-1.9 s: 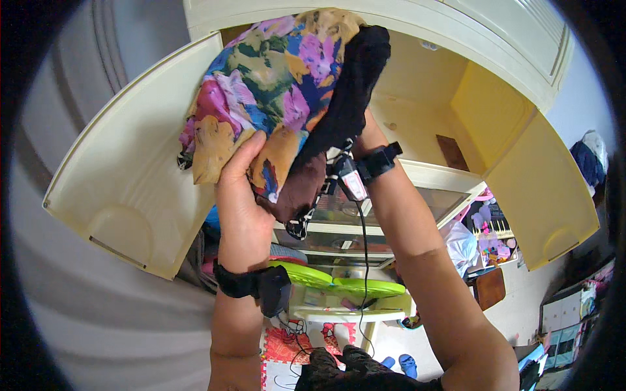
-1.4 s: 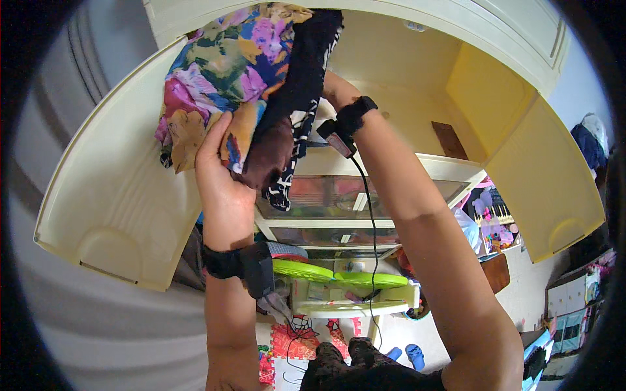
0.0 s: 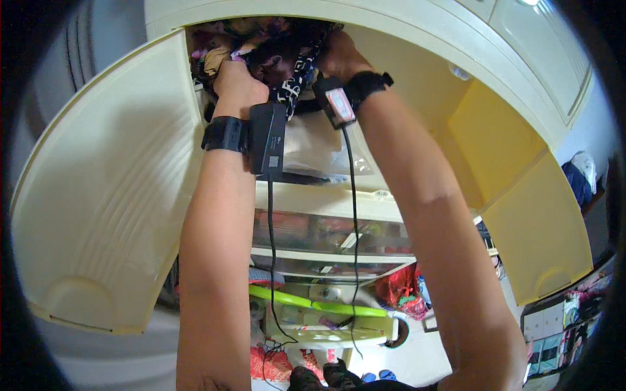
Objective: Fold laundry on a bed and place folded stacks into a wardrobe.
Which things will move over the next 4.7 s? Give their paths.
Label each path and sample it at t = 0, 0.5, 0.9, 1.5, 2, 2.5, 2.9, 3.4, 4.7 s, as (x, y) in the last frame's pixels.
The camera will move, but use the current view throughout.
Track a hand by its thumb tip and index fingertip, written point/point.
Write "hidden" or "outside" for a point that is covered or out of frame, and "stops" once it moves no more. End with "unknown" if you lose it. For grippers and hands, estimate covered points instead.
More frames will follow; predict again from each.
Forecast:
stack of folded clothes with floral top: (266, 54) (282, 51) (267, 38) (285, 26) (268, 30) (267, 35) (267, 35) (286, 13) (302, 12)
left hand: (257, 65)/(249, 61) (245, 58)/(231, 58) (265, 94)/(262, 52) (266, 37)/(260, 10) (256, 51)/(272, 27) (270, 133)/(253, 92) (279, 134)/(270, 99) (298, 41)/(288, 21) (313, 19)/(304, 12)
right hand: (299, 49)/(299, 28) (301, 26)/(287, 36) (295, 23)/(281, 28) (305, 25)/(290, 25) (303, 50)/(309, 37) (300, 81)/(319, 43) (300, 159)/(310, 123) (308, 62)/(330, 11) (310, 50)/(300, 40)

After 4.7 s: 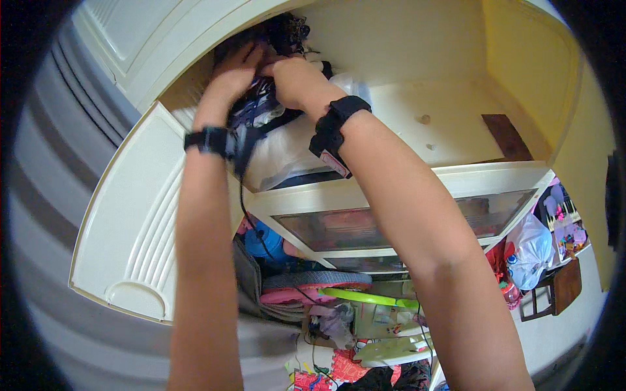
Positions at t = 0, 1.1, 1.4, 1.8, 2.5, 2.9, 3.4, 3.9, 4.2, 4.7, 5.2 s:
stack of folded clothes with floral top: (264, 44) (260, 67) (260, 67) (260, 67) (260, 67) (260, 67) (260, 67) hidden hidden hidden hidden
white plastic playpen gate: (393, 352) (393, 352) (393, 352) (393, 352) (393, 352) (393, 352) (393, 352) (439, 355) (445, 355) outside outside
left hand: (267, 52)/(263, 44) (319, 171)/(308, 136) (359, 275)/(355, 241) (331, 183)/(328, 175) (392, 362)/(392, 343) (416, 378)/(414, 366) (437, 378)/(434, 375) (401, 375)/(394, 366) (406, 370)/(403, 360) (479, 376)/(473, 369) (525, 390)/(522, 388)
right hand: (279, 82)/(268, 76) (349, 195)/(341, 162) (411, 311)/(417, 284) (468, 375)/(484, 351) unknown

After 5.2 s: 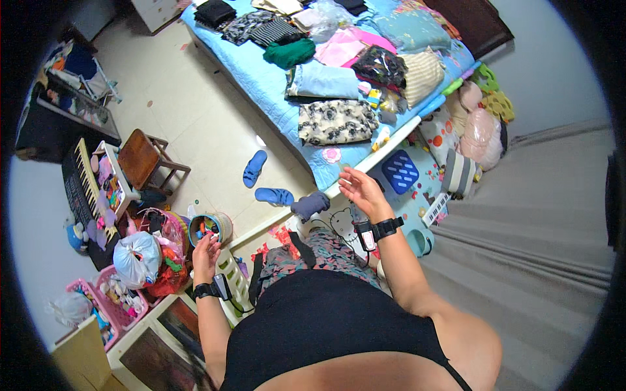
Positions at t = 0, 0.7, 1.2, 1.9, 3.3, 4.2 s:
left hand: (206, 236)/(209, 233) (232, 192)/(234, 193) (261, 173)/(257, 172) (246, 151)/(243, 150) (113, 157)/(118, 157) (115, 119)/(119, 119)
right hand: (352, 166)/(345, 167) (402, 178)/(396, 175) (429, 182)/(424, 179) (416, 161)/(412, 158) (200, 48)/(199, 51) (209, 23)/(207, 25)

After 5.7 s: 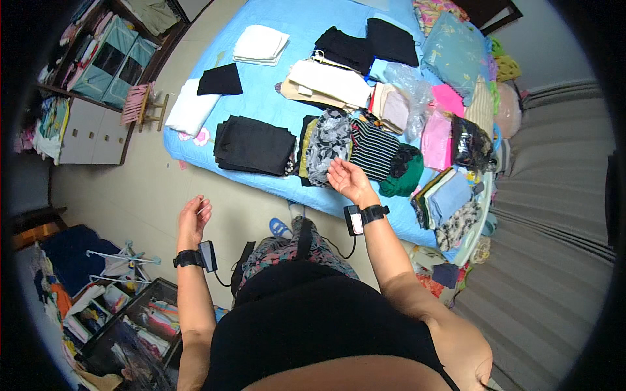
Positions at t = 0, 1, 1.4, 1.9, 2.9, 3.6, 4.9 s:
left hand: (197, 196)/(201, 194) (235, 117)/(239, 105) (224, 126)/(227, 118) (228, 138)/(216, 130) (231, 141)/(222, 134) (230, 137)/(219, 129) (215, 136)/(212, 128)
right hand: (342, 156)/(336, 154) (274, 138)/(279, 136) (270, 137)/(273, 133) (270, 142)/(278, 140) (270, 152)/(273, 150) (272, 150)/(273, 150) (254, 132)/(262, 129)

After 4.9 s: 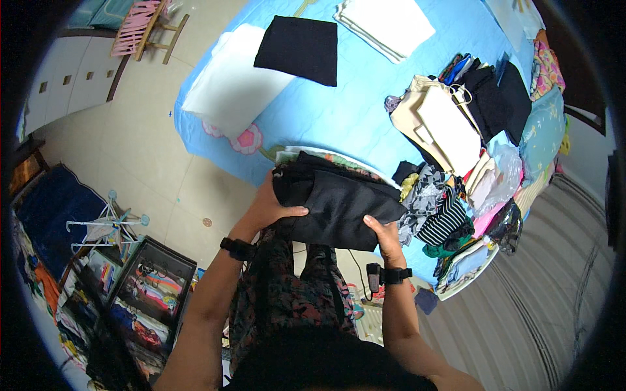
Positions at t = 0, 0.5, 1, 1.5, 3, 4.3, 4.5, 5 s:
stack of folded clothes with black top: (335, 203) (334, 188) (333, 175) (333, 177) (212, 88) (307, 127) (317, 124) (409, 214)
small folded black cloth: (298, 50) (298, 50) (318, 50) (403, 104) stops
large folded white garment: (235, 83) (235, 83) (235, 83) (235, 83) hidden (274, 104) (283, 98) (338, 141)
left hand: (306, 210)/(288, 163) (296, 117)/(266, 94) (331, 49)/(335, 69) (302, 167)/(262, 129) (199, 121)/(196, 112) (259, 108)/(257, 82) (278, 116)/(278, 90) (320, 177)/(356, 122)

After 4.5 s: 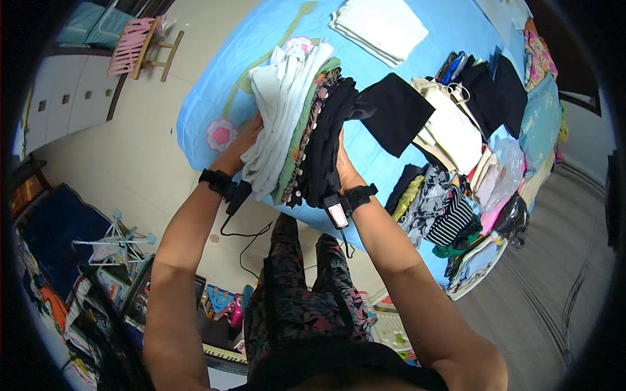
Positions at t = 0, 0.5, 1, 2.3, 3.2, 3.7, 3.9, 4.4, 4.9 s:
stack of folded clothes with black top: (318, 137) (418, 220) (492, 338) outside outside outside outside outside hidden
large folded white garment: (282, 112) (384, 183) (526, 318) outside (500, 380) outside outside outside hidden
left hand: (279, 131)/(277, 105) (328, 191)/(360, 134) (521, 346)/(543, 293) unknown
right hand: (345, 116)/(309, 124) (448, 217)/(418, 229) (504, 339)/(492, 306) outside outside outside outside unknown

